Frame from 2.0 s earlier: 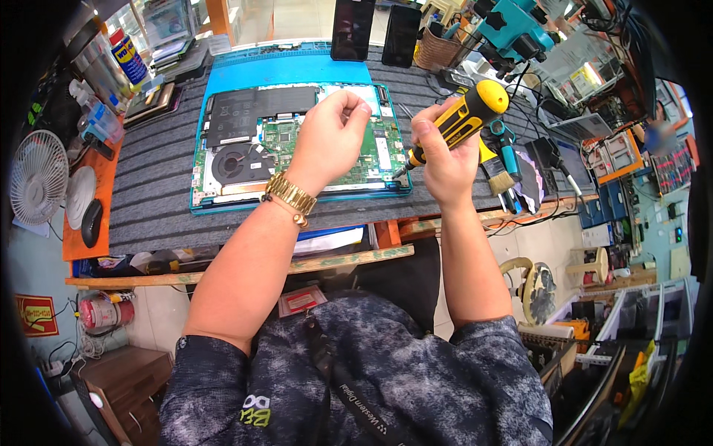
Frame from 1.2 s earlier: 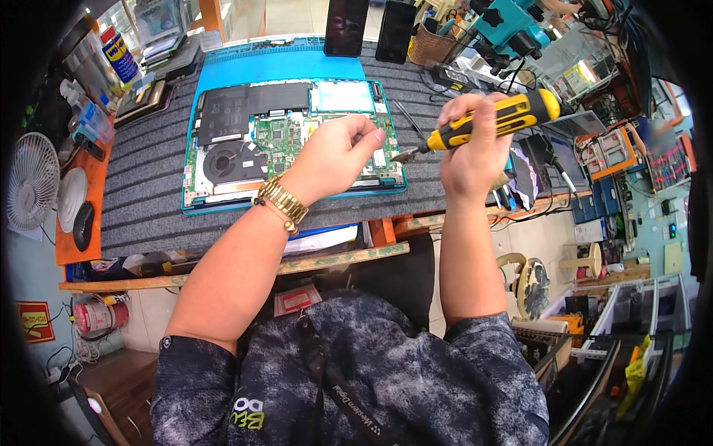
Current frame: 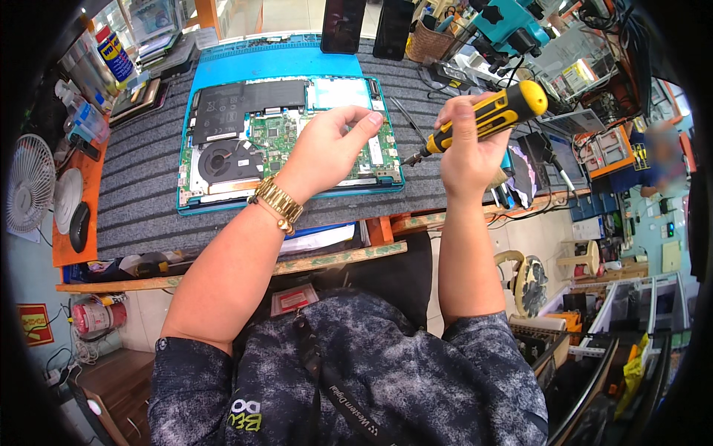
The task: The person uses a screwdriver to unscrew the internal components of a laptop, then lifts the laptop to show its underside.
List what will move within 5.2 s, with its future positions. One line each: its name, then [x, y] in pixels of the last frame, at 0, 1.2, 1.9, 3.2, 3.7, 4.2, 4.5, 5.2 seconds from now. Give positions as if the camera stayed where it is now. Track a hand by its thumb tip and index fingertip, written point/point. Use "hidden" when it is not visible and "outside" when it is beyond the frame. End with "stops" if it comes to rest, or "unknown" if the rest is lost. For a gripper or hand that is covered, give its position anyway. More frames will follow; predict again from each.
yellow and black electric screwdriver: [481, 120] [459, 115] [460, 116] [466, 123] [458, 122] [454, 120] [468, 124] [447, 138]
left hand: [379, 121]/[380, 127] [379, 127]/[376, 129] [382, 129]/[378, 131] [383, 129]/[378, 129] [385, 131]/[377, 129] [382, 125]/[377, 126] [377, 120]/[373, 122] [192, 117]/[173, 119]
right hand: [466, 104]/[480, 101] [426, 107]/[443, 103] [426, 110]/[444, 102] [441, 111]/[458, 102] [428, 115]/[444, 104] [429, 113]/[442, 102] [462, 108]/[470, 111] [400, 139]/[400, 138]

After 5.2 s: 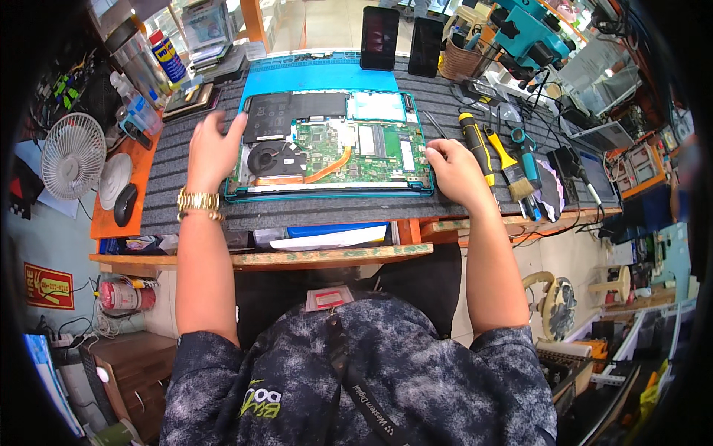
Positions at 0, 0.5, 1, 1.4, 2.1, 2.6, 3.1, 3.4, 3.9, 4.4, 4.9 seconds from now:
teal laptop with exposed motherboard: [329, 143] [337, 155] [341, 177] [327, 212] [278, 234] [285, 232] [270, 230] [282, 227] [323, 179] [327, 155] [327, 152]
left hand: [246, 117]/[228, 118] [249, 142]/[233, 149] [244, 150]/[237, 152] [266, 289]/[248, 181] [285, 307]/[270, 284] [285, 306]/[271, 286] [272, 308]/[245, 292] [302, 316]/[305, 314] [243, 156]/[232, 147] [253, 132]/[247, 142] [254, 130]/[237, 137]
right hand: [433, 149]/[434, 149] [422, 163]/[429, 174] [445, 200]/[430, 206] [399, 224]/[382, 211] [328, 232]/[324, 209] [332, 231]/[333, 220] [347, 227]/[347, 212] [374, 231]/[374, 209] [431, 162]/[427, 177] [416, 121]/[439, 154] [406, 118]/[431, 134]

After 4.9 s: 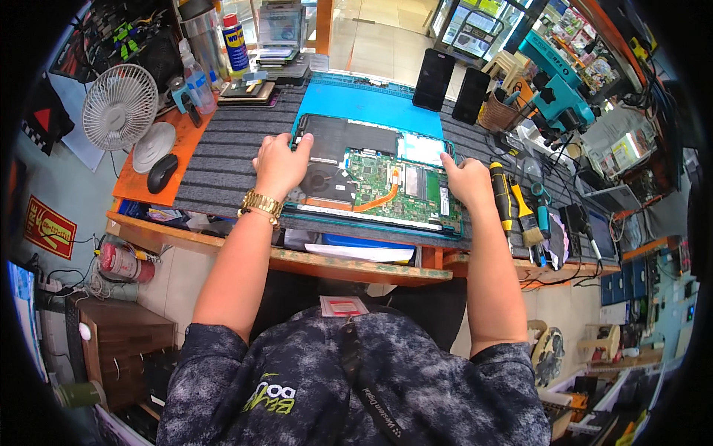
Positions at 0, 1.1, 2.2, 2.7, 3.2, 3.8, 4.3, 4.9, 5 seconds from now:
teal laptop with exposed motherboard: [373, 174] [373, 164] [380, 157] [382, 160] [383, 160] [386, 157] stops
left hand: [310, 138]/[288, 140] [283, 116]/[298, 125] [223, 120]/[284, 109] [233, 123]/[284, 116] [246, 141]/[286, 141] [227, 143]/[283, 134] [213, 151]/[276, 133] [203, 156]/[268, 142] [204, 156]/[268, 141]
right hand: [445, 158]/[463, 175] [458, 153]/[464, 172] [511, 177]/[483, 157] [511, 179]/[480, 159] [504, 190]/[474, 172] [510, 194]/[478, 173] [515, 198]/[487, 179] [520, 204]/[494, 193] [520, 204]/[495, 193]

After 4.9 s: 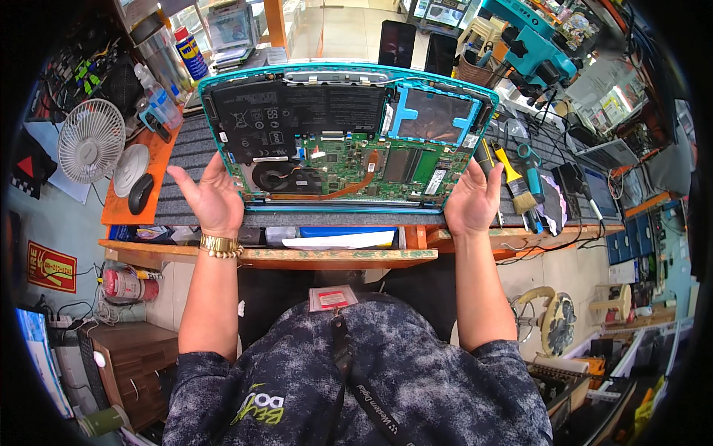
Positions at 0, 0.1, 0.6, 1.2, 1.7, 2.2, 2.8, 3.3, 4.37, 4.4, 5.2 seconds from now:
teal laptop with exposed motherboard: [345, 139] [348, 139] [362, 138] [402, 158] [415, 174] [417, 179] [367, 169] [363, 164] [358, 162] [355, 163] [362, 163]
black charging cable with multi-tip plug: hidden hidden hidden hidden hidden hidden hidden hidden [533, 181] [528, 183] [571, 127]
left hand: [170, 171]/[229, 145] [171, 171]/[229, 145] [179, 151]/[226, 131] [227, 92]/[225, 92] [274, 42]/[274, 55] [273, 35]/[286, 51] [245, 75]/[270, 76] [241, 100]/[264, 97] [252, 98]/[266, 100] stops
right hand: [504, 169]/[472, 160] [504, 170]/[473, 160] [489, 174]/[459, 151] [454, 219]/[456, 201] [441, 243]/[446, 225] [419, 258]/[427, 244] [468, 223]/[474, 209] [527, 175]/[543, 171] [536, 177]/[544, 169] [530, 179]/[536, 173] [580, 123]/[572, 124]

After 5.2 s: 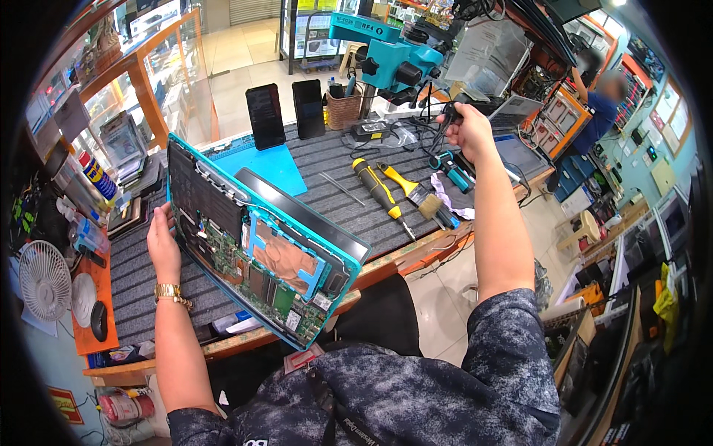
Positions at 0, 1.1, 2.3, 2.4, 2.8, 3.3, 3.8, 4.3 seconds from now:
teal laptop with exposed motherboard: [254, 245] [248, 240] [248, 240] [248, 240] [250, 235] [272, 225] [284, 215] [285, 214]
black charging cable with multi-tip plug: [451, 115] [297, 61] [190, 124] [166, 158] [183, 180] [186, 186] stops
left hand: [157, 211]/[170, 204] [133, 211]/[146, 201] [149, 161]/[153, 160] [149, 177]/[153, 176] [166, 205]/[172, 205] [175, 208]/[177, 203] stops
right hand: [459, 106]/[451, 111] [344, 38]/[317, 46] [246, 100]/[238, 97] [261, 113]/[254, 110] [353, 176]/[346, 177] [363, 223]/[364, 213] [384, 252]/[383, 240] [386, 254]/[384, 239]

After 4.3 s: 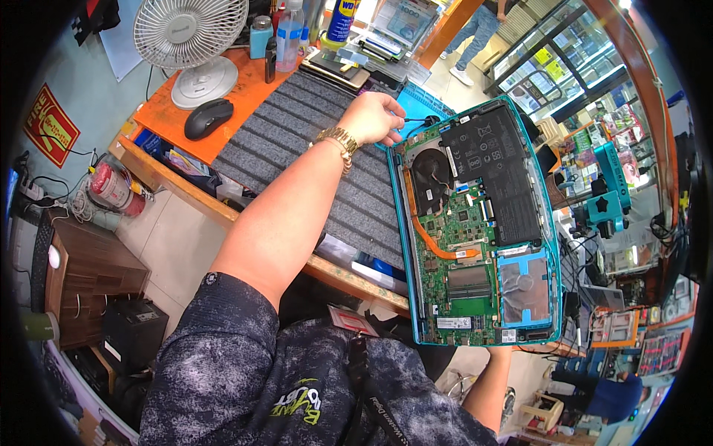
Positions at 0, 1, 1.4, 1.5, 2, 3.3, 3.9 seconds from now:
teal laptop with exposed motherboard: [475, 225] [469, 246] [466, 241] [463, 239] [473, 237] [400, 201] [389, 196]
black charging cable with multi-tip plug: [430, 120] [411, 114] [414, 113] [418, 106] [565, 116] [452, 348] [432, 349]
left hand: [403, 122]/[403, 119] [401, 113]/[402, 108] [406, 107]/[406, 102] [410, 100]/[411, 96] [549, 73]/[545, 63] [408, 95]/[401, 100] [415, 96]/[422, 104]
right hand: [487, 312]/[493, 301] [484, 316]/[494, 300] [476, 320]/[486, 302] [474, 321]/[483, 303] [498, 308]/[517, 284] [455, 361]/[461, 350] [428, 360]/[436, 353]

